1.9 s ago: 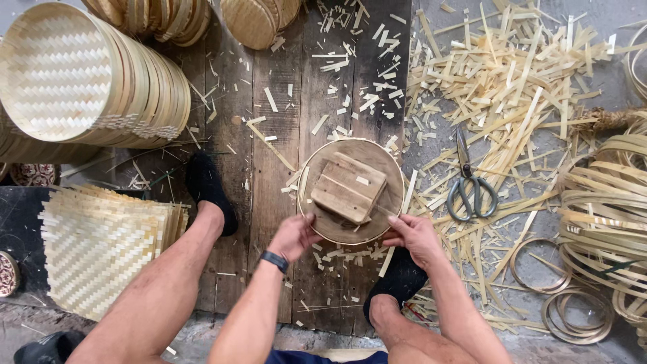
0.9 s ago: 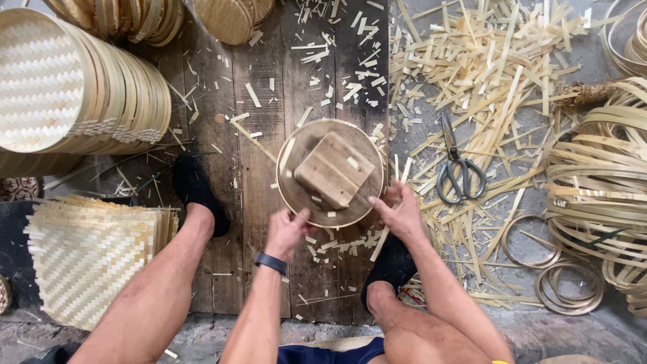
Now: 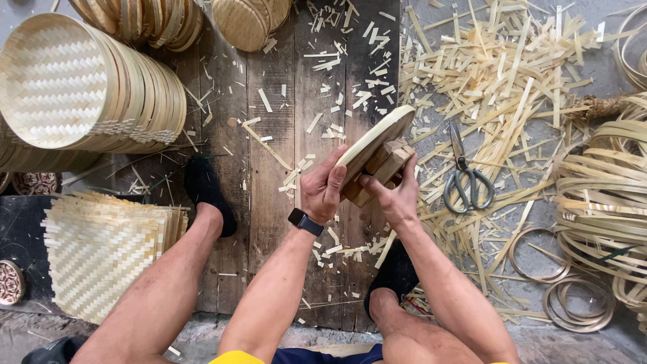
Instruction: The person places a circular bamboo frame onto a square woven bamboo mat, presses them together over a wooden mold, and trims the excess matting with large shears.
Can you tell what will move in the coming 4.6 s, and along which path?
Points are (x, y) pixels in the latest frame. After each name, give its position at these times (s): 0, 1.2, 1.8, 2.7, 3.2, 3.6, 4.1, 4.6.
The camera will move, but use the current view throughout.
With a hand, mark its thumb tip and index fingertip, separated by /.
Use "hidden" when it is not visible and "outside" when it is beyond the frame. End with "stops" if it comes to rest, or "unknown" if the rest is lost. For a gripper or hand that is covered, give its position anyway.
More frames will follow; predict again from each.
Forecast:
round wooden mold with block base: (378, 158) (362, 182) (346, 184) (322, 186) stops
round woven bamboo tray: (372, 142) (274, 151) (342, 185) (345, 205) (340, 204) (343, 195) (349, 168) (290, 131)
large metal shears: (464, 174) (464, 174) (464, 174) (436, 174) (409, 168) (439, 170) (457, 170) (433, 188)
left hand: (342, 170)/(342, 148) (210, 133)/(217, 131) (330, 131)/(335, 132) (320, 153)/(323, 146) (323, 149)/(329, 142) (316, 145)/(322, 136) (320, 163)/(312, 143) (255, 186)/(266, 174)
right hand: (361, 180)/(402, 149) (375, 200)/(367, 191) (405, 209)/(398, 207) (437, 192)/(454, 183) (420, 179)/(437, 170) (430, 180)/(440, 189) (445, 198)/(465, 186) (379, 245)/(379, 241)

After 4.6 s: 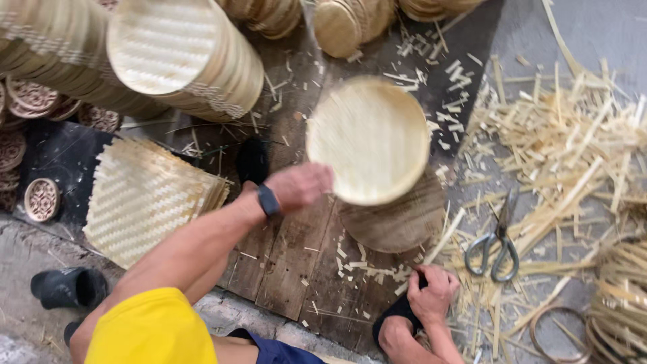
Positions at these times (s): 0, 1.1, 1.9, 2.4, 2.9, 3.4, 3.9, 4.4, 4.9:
round woven bamboo tray: (368, 141) (149, 39) (175, 35) stops
square woven bamboo mat: (150, 200) (150, 200) (150, 200) (153, 203) (144, 198) (142, 195) (213, 170) (410, 200) (406, 194)
left hand: (319, 180)/(332, 173) (169, 98)/(177, 86) (180, 232)/(175, 227) (186, 230)/(161, 223) (157, 223)/(152, 222) (144, 200)/(142, 200) (221, 221)/(209, 224) (383, 226)/(379, 214) (354, 185)/(347, 183)
right hand: (414, 273)/(416, 269) (412, 272)/(414, 267) (415, 262)/(418, 258) (416, 258)/(419, 254) (417, 256)/(419, 254) (415, 253)/(419, 250) (425, 251)/(428, 248) (446, 219)/(452, 214) (446, 213)/(455, 209)

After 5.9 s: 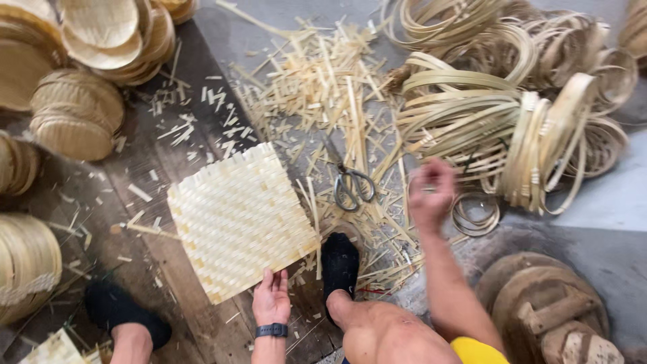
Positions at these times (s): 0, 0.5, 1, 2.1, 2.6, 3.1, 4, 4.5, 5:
circular bamboo hoop frame: hidden hidden (517, 78) (234, 206) (224, 217) (275, 311) (230, 233) (224, 216) (255, 213)
left hand: (265, 271)/(267, 270) (277, 270)/(281, 274) (309, 226)/(308, 212) (261, 262)/(262, 260) (151, 251)/(168, 232) (173, 224)/(216, 266) (127, 242)/(150, 250) (140, 246)/(154, 238) (212, 237)/(203, 231)
right hand: (420, 170)/(426, 164) (548, 170)/(553, 173) (589, 153)/(575, 153) (304, 117)/(282, 131) (273, 168)/(277, 142) (212, 273)/(208, 262) (290, 163)/(284, 184) (280, 188)/(282, 180) (299, 193)/(299, 180)

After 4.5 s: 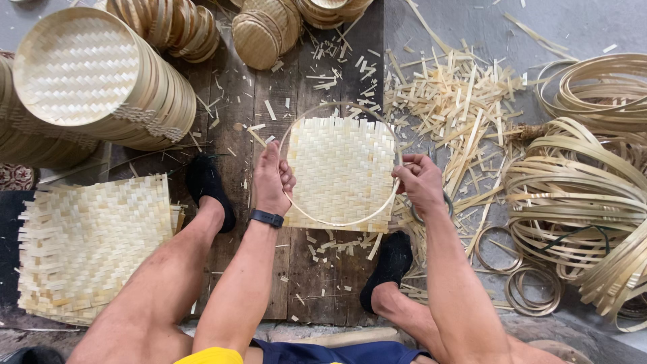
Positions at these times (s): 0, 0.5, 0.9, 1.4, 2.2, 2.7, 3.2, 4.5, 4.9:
square woven bamboo mat: (340, 173) (340, 173) (340, 173) (340, 173) (340, 173) (353, 157) (352, 155) (349, 157) (344, 166)
circular bamboo hoop frame: (341, 164) (340, 183) (345, 179) (343, 184) (346, 178) (352, 172) (350, 170) (346, 170) (341, 174)
left hand: (270, 149)/(281, 150) (294, 182)/(289, 174) (298, 176)/(295, 171) (295, 180)/(291, 176) (299, 175)/(294, 170) (348, 132)/(347, 131) (348, 129)/(347, 128) (350, 124)/(338, 138) (348, 126)/(334, 139)
right hand: (396, 167)/(398, 162) (385, 186)/(390, 177) (389, 181)/(394, 177) (388, 185)/(394, 180) (377, 186)/(393, 162) (341, 208)/(328, 183) (317, 212)/(326, 182) (368, 132)/(371, 133) (372, 131)/(370, 146)

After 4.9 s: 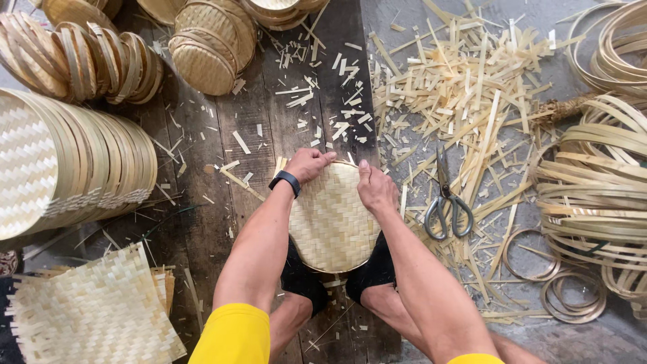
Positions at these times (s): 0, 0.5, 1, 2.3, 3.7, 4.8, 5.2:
large metal shears: (446, 197) (446, 197) (446, 197) (446, 197) (438, 216) (406, 214) (410, 218)
square woven bamboo mat: (335, 215) (343, 229) (338, 224) (326, 221) (346, 233) stops
circular bamboo hoop frame: (335, 216) (343, 231) (339, 225) (326, 226) (345, 237) stops
left hand: (334, 155)/(321, 169) (287, 189)/(283, 188) (289, 183)/(294, 190) (271, 209)/(278, 210) (358, 266)/(361, 211) (365, 262)/(346, 206) (362, 265)/(347, 207)
right hand: (364, 162)/(364, 175) (303, 179)/(318, 175) (294, 175)/(317, 175) (368, 226)/(379, 217) (433, 243)/(441, 233) (419, 224)/(430, 222) (426, 225)/(435, 226)

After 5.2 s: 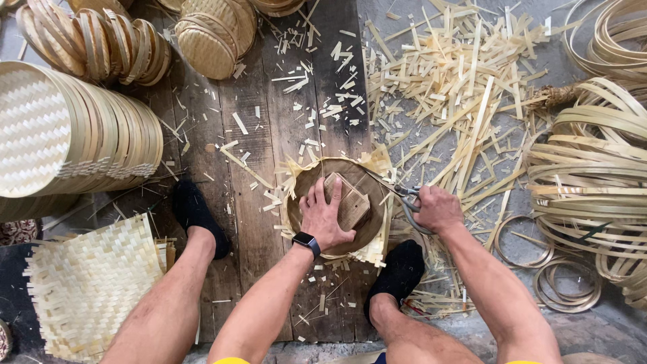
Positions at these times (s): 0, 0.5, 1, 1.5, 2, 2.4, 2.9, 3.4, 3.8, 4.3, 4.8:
round wooden mold with block base: (338, 206) (334, 208) (330, 208) (331, 210) (331, 214) (330, 210) (328, 214) stops
large metal shears: (402, 193) (404, 193) (405, 188) (398, 191) (397, 194) (400, 194) (401, 197) (394, 200) (395, 200) (389, 204) (387, 198)
square woven bamboo mat: (340, 207) (335, 211) (329, 209) (330, 210) (330, 212) (328, 209) (327, 213) stops
circular bamboo hoop frame: (338, 207) (334, 209) (330, 209) (331, 211) (331, 214) (330, 210) (328, 214) stops
left hand: (351, 234)/(336, 177) (337, 241)/(347, 184) (363, 221)/(320, 177) (353, 237)/(341, 182) (340, 247)/(354, 196) (353, 225)/(315, 179) (351, 235)/(320, 182) (345, 248)/(337, 187) (355, 238)/(320, 185) (355, 234)/(313, 185) (354, 235)/(314, 186)
right hand: (417, 199)/(427, 201) (415, 198)/(426, 201) (411, 198)/(430, 196) (410, 201)/(421, 200) (406, 199)/(422, 196) (406, 198)/(416, 191) (403, 197)/(420, 193) (399, 205)/(415, 197) (402, 207)/(413, 202) (391, 220)/(413, 206) (392, 208)/(413, 198)

